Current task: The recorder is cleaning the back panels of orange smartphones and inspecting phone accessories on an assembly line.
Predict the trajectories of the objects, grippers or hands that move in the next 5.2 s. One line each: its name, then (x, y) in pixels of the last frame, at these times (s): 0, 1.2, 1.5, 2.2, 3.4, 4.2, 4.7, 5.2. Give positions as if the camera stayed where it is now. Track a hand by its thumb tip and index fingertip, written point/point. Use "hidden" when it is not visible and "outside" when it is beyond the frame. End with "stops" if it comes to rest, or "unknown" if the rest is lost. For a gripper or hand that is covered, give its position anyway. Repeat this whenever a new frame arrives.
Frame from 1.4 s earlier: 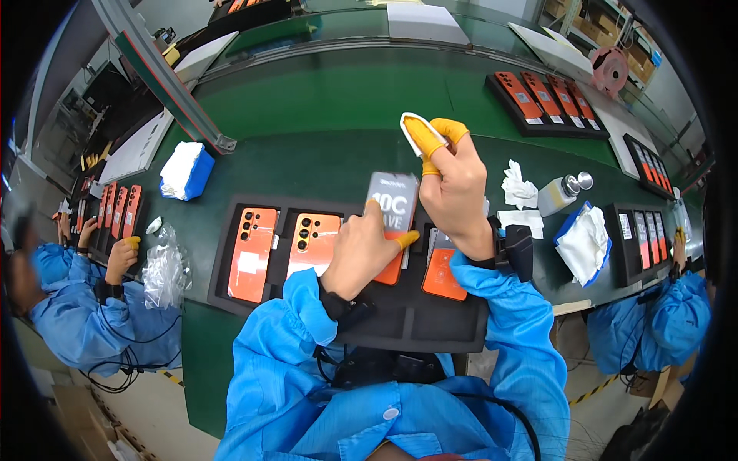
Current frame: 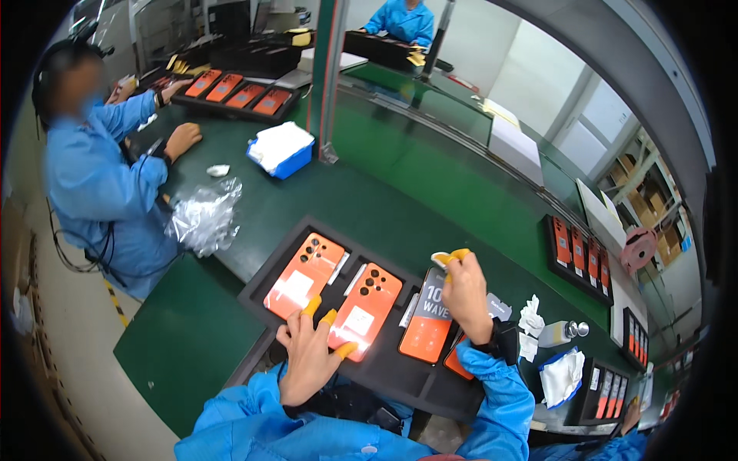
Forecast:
orange smartphone: (364, 312) (376, 288) (373, 286) (374, 286) (361, 314) (390, 337) (367, 279) (365, 332)
white cleaning wipe: (441, 259) (371, 298) (373, 291) (367, 299) (413, 291) (435, 284) (368, 342) (419, 266)
left hand: (353, 348)/(331, 317) (353, 326)/(349, 309) (351, 326)/(346, 310) (348, 329)/(345, 316) (336, 314)/(339, 295) (379, 334)/(392, 338) (349, 295)/(371, 295) (364, 326)/(373, 324)
right hand: (450, 275)/(445, 263) (380, 320)/(371, 303) (379, 316)/(369, 296) (376, 320)/(371, 306) (411, 316)/(412, 295) (425, 310)/(439, 282) (378, 370)/(372, 356) (414, 298)/(420, 273)

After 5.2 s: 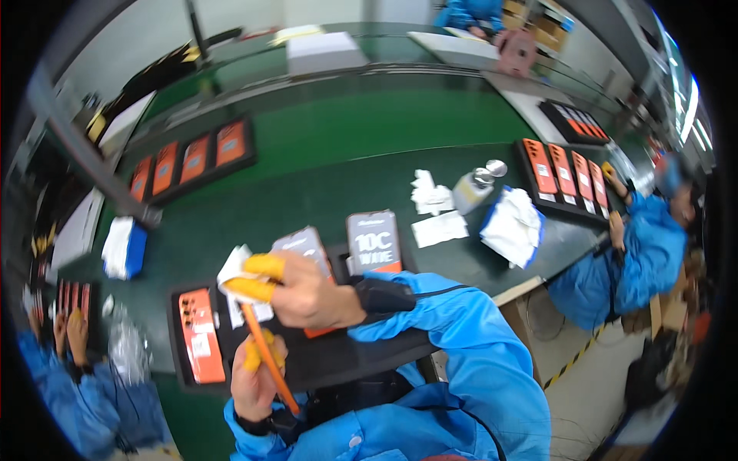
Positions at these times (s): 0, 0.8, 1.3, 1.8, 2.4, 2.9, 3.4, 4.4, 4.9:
orange smartphone: (265, 352) (241, 319) (224, 298) (243, 296) (248, 265) (238, 285) (237, 285) (247, 276) (234, 293)
white cleaning wipe: (235, 274) (237, 263) (252, 347) (279, 275) (264, 291) (270, 253) (276, 247) (264, 309) (274, 266)
left hand: (256, 350)/(266, 339) (235, 345)/(254, 332) (224, 329)/(243, 311) (231, 317)/(247, 294) (229, 288)/(248, 267) (226, 300)/(239, 290) (222, 303)/(235, 287) (225, 299)/(249, 277) (221, 306)/(230, 294)
right hand: (263, 300)/(235, 284) (251, 286)/(228, 270) (294, 359)/(257, 354) (302, 294)/(271, 286) (300, 317)/(270, 304) (300, 283)/(271, 268) (301, 265)/(268, 253) (300, 329)/(267, 320) (307, 302)/(281, 287)

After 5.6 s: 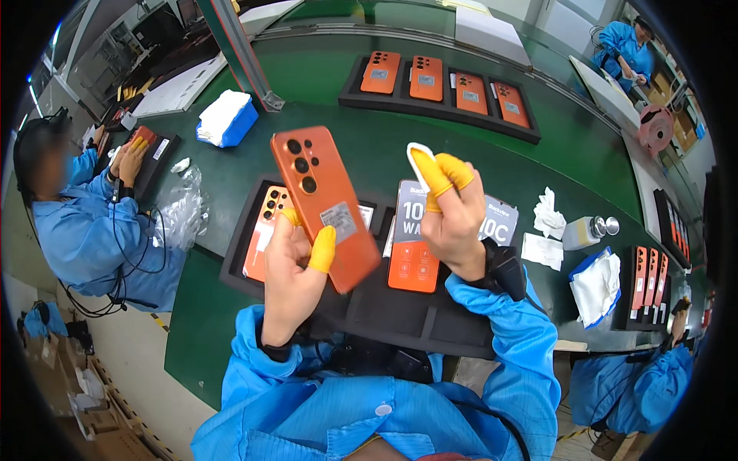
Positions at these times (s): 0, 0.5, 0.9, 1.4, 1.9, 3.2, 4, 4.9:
orange smartphone: (326, 207) (343, 219) (347, 225) stops
white cleaning wipe: (417, 161) (404, 164) (402, 157) (398, 145) (495, 154) (591, 224) (457, 181) (371, 183)
left hand: (328, 229)/(325, 211) (359, 239)/(331, 232) (402, 297)/(402, 249) (366, 259)/(355, 226) (339, 249)/(311, 229) (265, 237)/(248, 229) (277, 251)/(248, 237) (278, 247)/(258, 226)
right hand: (433, 194)/(421, 159) (423, 190)/(407, 164) (413, 193)/(407, 164) (390, 164)/(390, 153) (495, 161)/(498, 134) (588, 246)/(592, 236) (456, 210)/(458, 192) (365, 215)/(367, 202)

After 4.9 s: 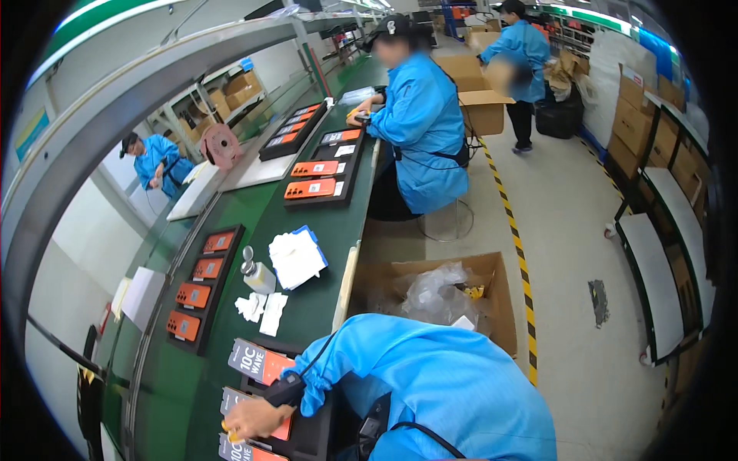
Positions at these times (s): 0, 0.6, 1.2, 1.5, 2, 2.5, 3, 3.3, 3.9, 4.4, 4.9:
white cleaning wipe: (227, 431) outside outside outside outside outside outside outside outside outside outside
right hand: (251, 438)/(240, 436) outside outside outside outside (231, 457)/outside outside outside outside (242, 459)/outside (218, 452)/outside

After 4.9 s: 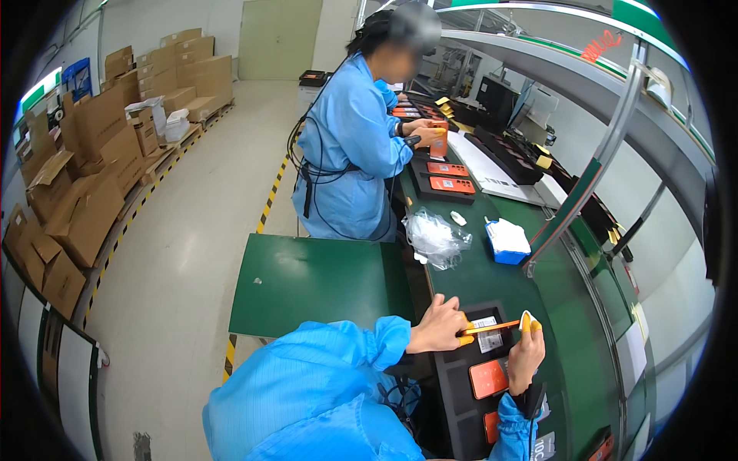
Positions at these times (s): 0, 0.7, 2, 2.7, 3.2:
orange smartphone: (494, 327) (497, 299) (546, 340) (530, 396) (549, 369)
white cleaning wipe: (526, 320) (534, 287) (575, 367) (576, 398) (511, 386)
left hand: (470, 337)/(466, 327) (508, 305)/(504, 292) (551, 347)/(534, 339) (541, 379)/(534, 397) (541, 356)/(544, 376)
right hand: (525, 338)/(527, 315) (511, 296)/(518, 299) (550, 383)/(559, 384) (559, 413)/(583, 394) (493, 413)/(513, 390)

